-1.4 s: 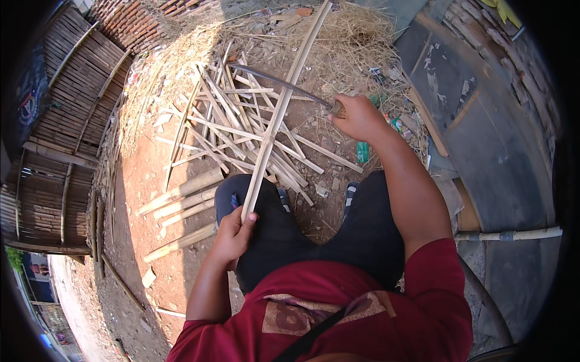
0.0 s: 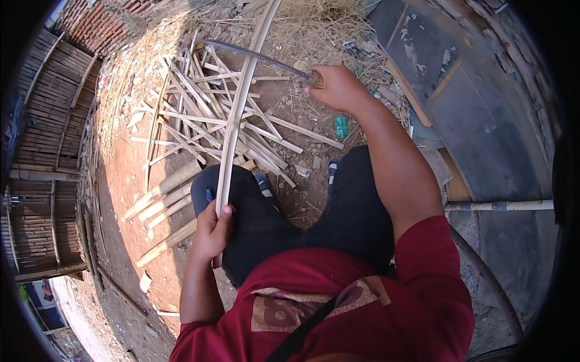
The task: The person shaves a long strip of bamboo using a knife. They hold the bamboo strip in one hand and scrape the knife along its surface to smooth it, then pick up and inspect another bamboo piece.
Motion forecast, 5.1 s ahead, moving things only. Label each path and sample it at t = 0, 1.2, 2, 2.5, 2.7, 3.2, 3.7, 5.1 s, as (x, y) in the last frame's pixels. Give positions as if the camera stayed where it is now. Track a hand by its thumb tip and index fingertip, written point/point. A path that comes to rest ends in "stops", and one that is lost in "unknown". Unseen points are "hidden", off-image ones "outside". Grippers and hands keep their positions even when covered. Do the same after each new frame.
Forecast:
machete with wooden handle: (270, 61) (228, 148) (232, 145) (228, 150) (258, 70) (261, 60) (255, 66) (243, 85)
long pale bamboo strip: (237, 109) (248, 107) (246, 101) (250, 102) (247, 100) (242, 99) stops
right hand: (306, 96)/(308, 82) (288, 136)/(284, 124) (287, 138)/(282, 125) (283, 136)/(280, 120) (296, 105)/(296, 90) (298, 102)/(298, 88) (295, 103)/(293, 84) (292, 114)/(291, 97)

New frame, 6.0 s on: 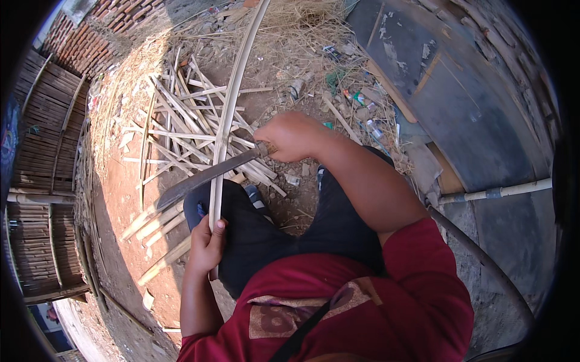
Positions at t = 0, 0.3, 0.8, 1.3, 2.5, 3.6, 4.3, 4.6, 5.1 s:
machete with wooden handle: (217, 169) (225, 117) (226, 123) (210, 81) (259, 53) (217, 64) (208, 72) (225, 77) (218, 100)
long pale bamboo strip: (227, 118) (226, 114) (229, 112) (242, 109) (259, 108) (249, 115) (261, 97) (207, 117) (205, 134)
right hand: (271, 151)/(264, 136) (277, 129)/(276, 114) (280, 131)/(279, 116) (244, 148)/(247, 141) (259, 107)/(264, 103) (240, 126)/(243, 121) (239, 136)/(239, 129) (279, 121)/(278, 102) (281, 117)/(275, 101)

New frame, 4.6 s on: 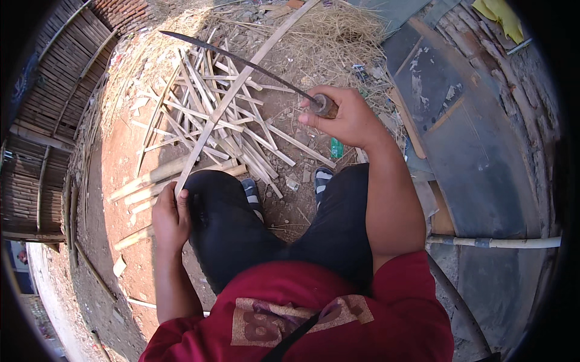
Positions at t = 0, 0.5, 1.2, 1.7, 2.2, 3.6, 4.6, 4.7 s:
machete with wooden handle: (256, 67) (242, 88) (221, 166) (223, 160) (224, 154) (256, 70) (259, 81) (261, 82)
long pale bamboo strip: (227, 101) (220, 117) (245, 124) (252, 119) (266, 106) (248, 101) (237, 123) (237, 123)
left hand: (185, 187)/(182, 185) (188, 199)/(191, 209) (197, 199)/(193, 211) (198, 197)/(194, 211) (200, 200)/(195, 209) (191, 208)/(187, 219) (188, 236)/(189, 251) (187, 235)/(189, 251)
right hand: (297, 123)/(300, 104) (298, 119)/(296, 103) (275, 147)/(275, 130) (285, 142)/(283, 124) (288, 144)/(282, 126) (297, 109)/(299, 96) (295, 123)/(293, 111) (300, 118)/(298, 107)

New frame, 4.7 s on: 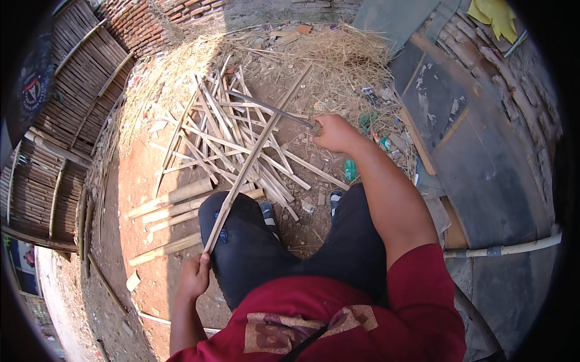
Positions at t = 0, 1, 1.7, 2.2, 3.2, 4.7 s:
machete with wooden handle: (275, 110) (262, 138) (245, 192) (245, 199) stops
right hand: (313, 144)/(311, 133) (306, 160)/(306, 142) (299, 186)/(292, 171) (296, 191)/(289, 173) stops

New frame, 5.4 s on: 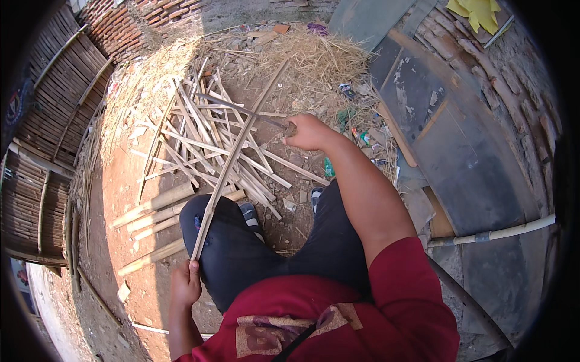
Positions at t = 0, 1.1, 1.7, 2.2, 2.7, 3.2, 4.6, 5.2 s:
machete with wooden handle: (246, 111) (233, 124) (218, 165) (223, 183) (228, 199) (320, 75) (331, 78) (331, 86)
long pale bamboo strip: (235, 152) (232, 151) (225, 152) (241, 163) (242, 163) (156, 194) (140, 308) (140, 308)
left hand: (196, 262)/(196, 274) (193, 258)/(190, 269) (197, 266)/(191, 276) (207, 272)/(202, 278) (208, 272)/(202, 277) (181, 285)/(182, 295) (216, 183)/(210, 181) (217, 162)/(217, 162)
right hand: (283, 145)/(284, 129) (280, 146)/(275, 134) (271, 172)/(264, 156) (274, 181)/(269, 168) (280, 188)/(271, 173) (314, 111)/(323, 111) (325, 101)/(330, 107) (326, 113)/(333, 118)

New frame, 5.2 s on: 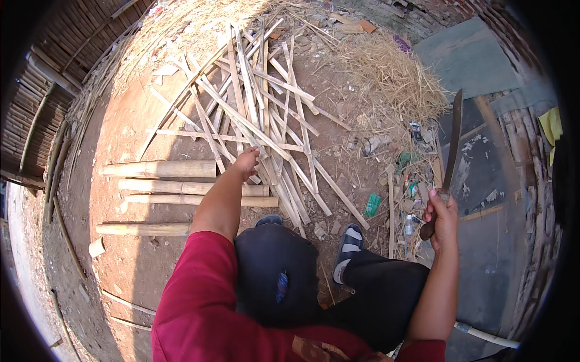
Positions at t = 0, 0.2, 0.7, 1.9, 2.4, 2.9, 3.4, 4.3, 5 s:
machete with wooden handle: (450, 165) (450, 166) (450, 171) (452, 166) (449, 163) (439, 154) (440, 160) (449, 160) (459, 165)
thin narrow bamboo strip: hidden hidden (209, 124) (121, 114) (141, 146) stops
wide brownish bamboo slat: (235, 74) (235, 74) (235, 74) (235, 74) (235, 74) (235, 74) (237, 78) (181, 74) (153, 91)
left hand: (259, 150)/(256, 147) (257, 145)/(256, 143) (257, 143)/(254, 147) (86, 229)/(76, 230) (245, 163)/(238, 145) (245, 140)/(233, 144) (235, 125)/(235, 132) (91, 63)/(85, 67) unknown
right hand: (432, 189)/(433, 196) (432, 193)/(433, 199) (432, 199)/(434, 205) (432, 195)/(431, 198) (432, 188)/(432, 192) (424, 184)/(425, 189) (424, 188)/(426, 193) (428, 193)/(429, 195) (439, 205)/(440, 197)

